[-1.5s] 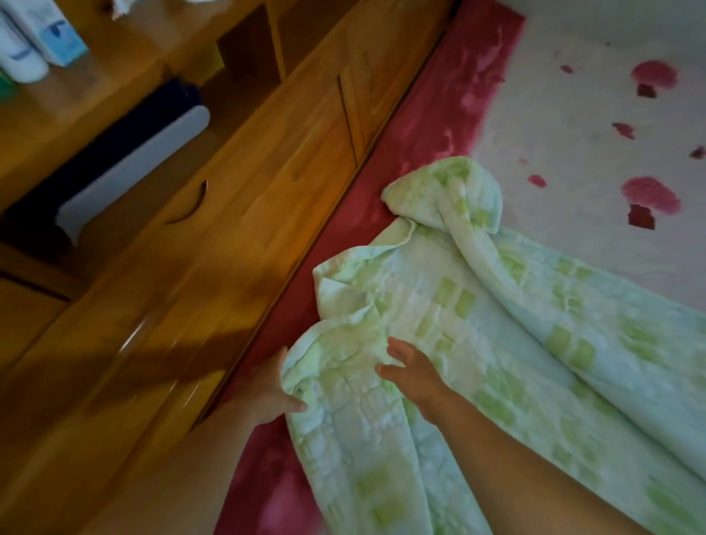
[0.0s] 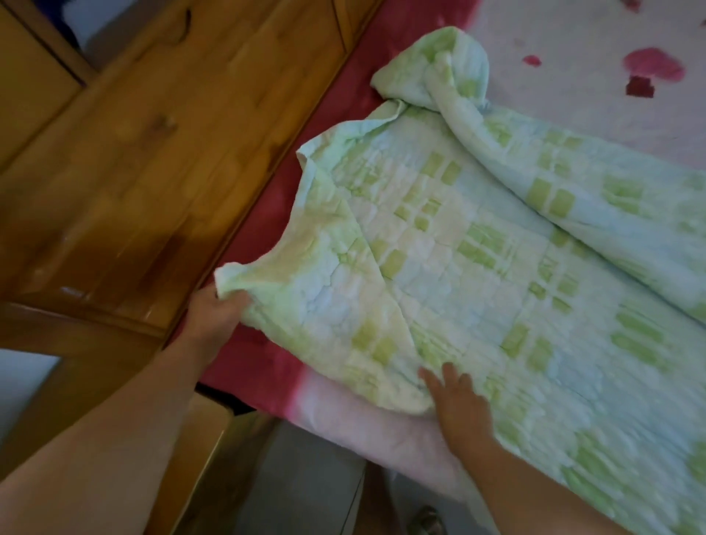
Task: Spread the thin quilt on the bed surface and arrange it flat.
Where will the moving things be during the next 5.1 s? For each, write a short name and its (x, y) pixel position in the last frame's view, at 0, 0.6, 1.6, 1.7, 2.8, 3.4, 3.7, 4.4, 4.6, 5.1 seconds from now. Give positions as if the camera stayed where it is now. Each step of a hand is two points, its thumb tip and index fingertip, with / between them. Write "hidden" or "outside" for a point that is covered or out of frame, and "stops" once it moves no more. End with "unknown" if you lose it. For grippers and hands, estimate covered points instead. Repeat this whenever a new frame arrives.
green and white checked quilt: (518, 276) (480, 222) (473, 267) (500, 267) outside outside outside outside outside outside
left hand: (253, 295)/(251, 281) (243, 336)/(240, 334) (222, 349)/(211, 334) (248, 337)/(234, 307) (668, 488)/outside (703, 488)/outside outside outside outside outside
right hand: (446, 408)/(427, 391) (469, 286)/(461, 274) (426, 401)/(421, 400) (439, 382)/(429, 375) outside outside outside outside outside outside

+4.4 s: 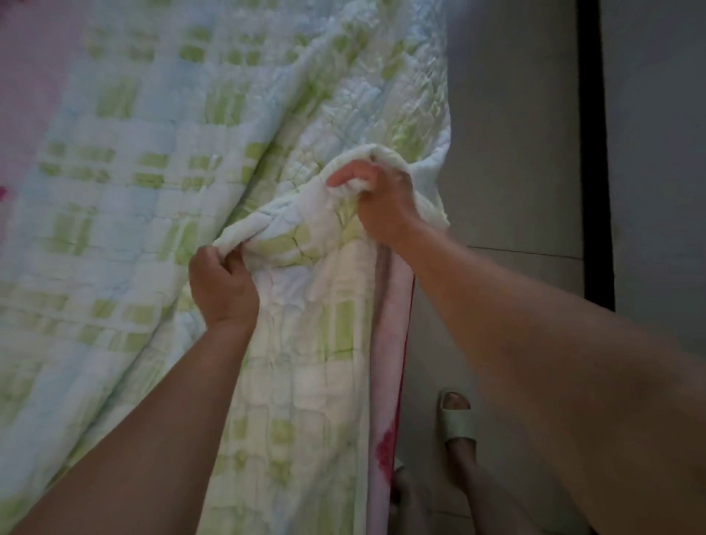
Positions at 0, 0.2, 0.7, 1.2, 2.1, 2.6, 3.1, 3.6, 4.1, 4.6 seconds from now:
green and white checked quilt: (210, 221) (217, 222) (267, 109) (290, 83) (336, 63) (317, 36) outside (242, 9) outside outside
left hand: (226, 248)/(224, 265) (278, 291)/(267, 299) (331, 165)/(318, 160) (363, 89)/(337, 63) (362, 74)/(362, 78) (362, 19)/(334, 27) outside outside outside outside
right hand: (364, 199)/(329, 180) (365, 259)/(356, 243) (430, 201)/(426, 192) (433, 188)/(434, 213) (437, 197)/(426, 208) outside outside outside outside outside

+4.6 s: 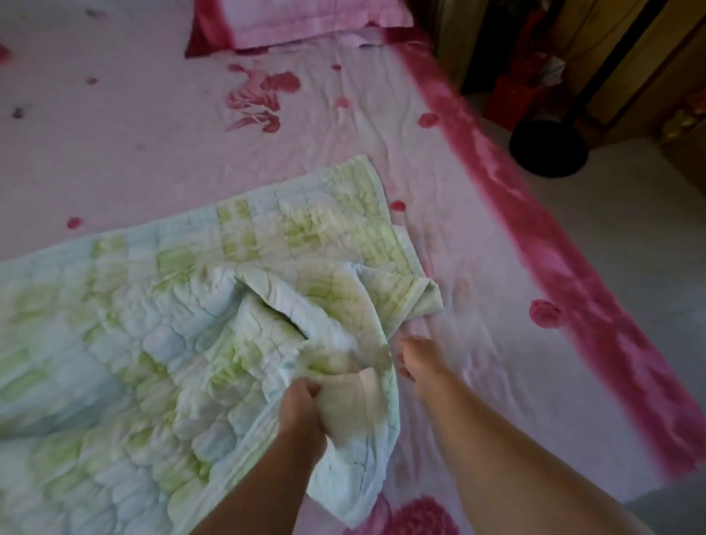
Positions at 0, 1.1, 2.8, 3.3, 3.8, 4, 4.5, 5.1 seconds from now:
green and white checked quilt: (199, 353) (133, 410) (385, 329) (388, 330) (370, 340) (385, 338) (374, 336) (416, 334)
left hand: (319, 390)/(325, 388) (329, 467)/(333, 460) (680, 466)/(659, 481) (651, 439)/(622, 453) (592, 352)/(550, 361) (581, 359)/(565, 357) (624, 332)/(607, 346) (543, 472)/(548, 503)
right hand: (399, 343)/(399, 345) (358, 270)/(379, 270) (493, 204)/(468, 185) (508, 231)/(488, 242) (552, 285)/(530, 303) (558, 314)/(539, 322) (568, 308)/(560, 316) (630, 351)/(602, 375)

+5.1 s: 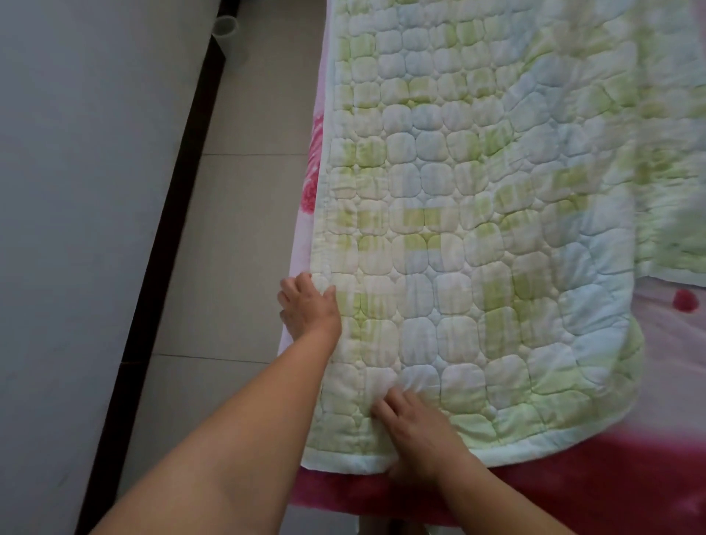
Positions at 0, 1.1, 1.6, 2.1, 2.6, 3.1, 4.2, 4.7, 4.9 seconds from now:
green and white checked quilt: (496, 199) (505, 186) (530, 161) (607, 122) (562, 92) (548, 84) (543, 77) (583, 48) (607, 34)
left hand: (328, 285)/(306, 278) (380, 459)/(384, 446) (560, 436)/(555, 428) (700, 370)/(705, 338) (602, 300)/(584, 247) (593, 274)/(568, 270) (553, 256)/(545, 247) (592, 233)/(592, 238) (604, 250)/(628, 248)
right hand: (389, 466)/(376, 412) (452, 465)/(446, 451) (582, 416)/(558, 389) outside (662, 285)/(622, 276) (643, 245)/(620, 240) (628, 234)/(609, 238) (648, 235)/(626, 234) outside/(684, 256)

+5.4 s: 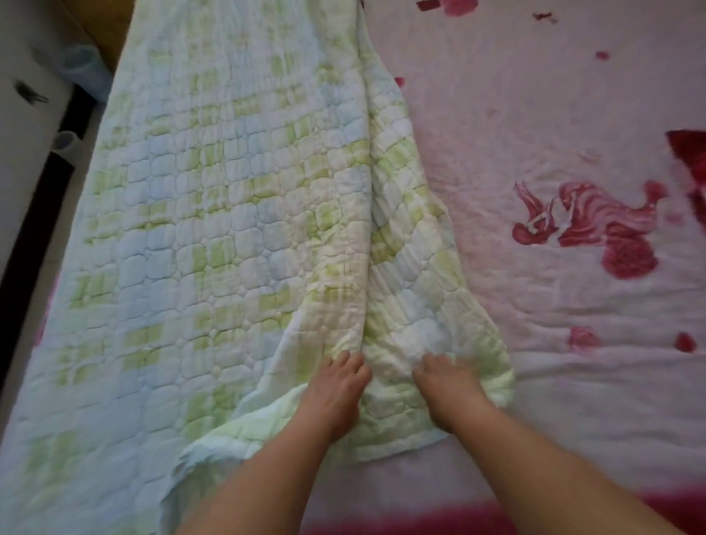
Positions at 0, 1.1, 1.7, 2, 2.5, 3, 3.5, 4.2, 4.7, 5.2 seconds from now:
green and white checked quilt: (248, 221) (289, 272) (308, 288) (308, 288) (306, 290) (320, 302) (330, 297) (284, 302) (271, 304) (283, 308)
left hand: (362, 392)/(368, 373) (509, 527)/(497, 523) outside/(557, 532) outside/(545, 534) outside outside/(348, 534) outside outside outside outside
right hand: (428, 386)/(414, 363) (560, 486)/(539, 465) (605, 493)/(589, 483) (619, 494)/(601, 485) (482, 526)/(471, 508) outside/(375, 527) outside outside outside outside

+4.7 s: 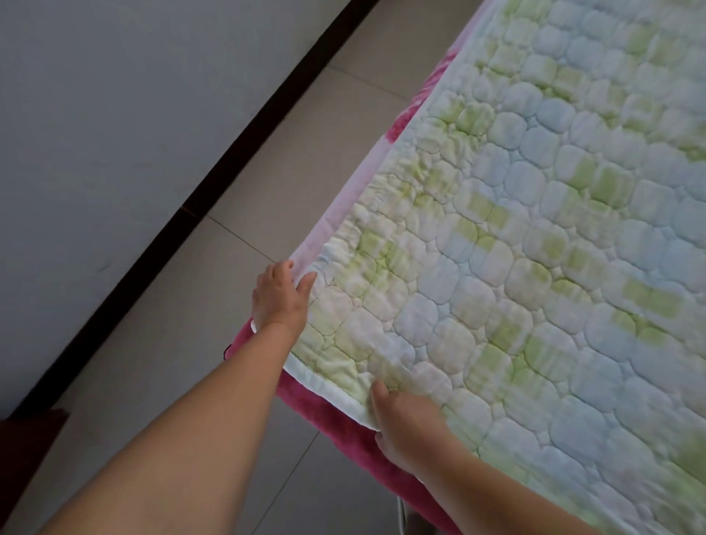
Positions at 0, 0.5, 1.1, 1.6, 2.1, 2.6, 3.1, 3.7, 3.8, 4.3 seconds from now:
green and white checked quilt: (541, 243) (553, 256) (613, 184) (613, 184) (655, 115) (585, 108) (630, 92) outside outside outside
left hand: (309, 272)/(289, 267) (271, 280)/(253, 287) (688, 391)/(678, 344) outside outside outside outside outside outside outside
right hand: (382, 414)/(376, 383) (361, 446)/(352, 411) outside outside outside outside outside outside outside outside

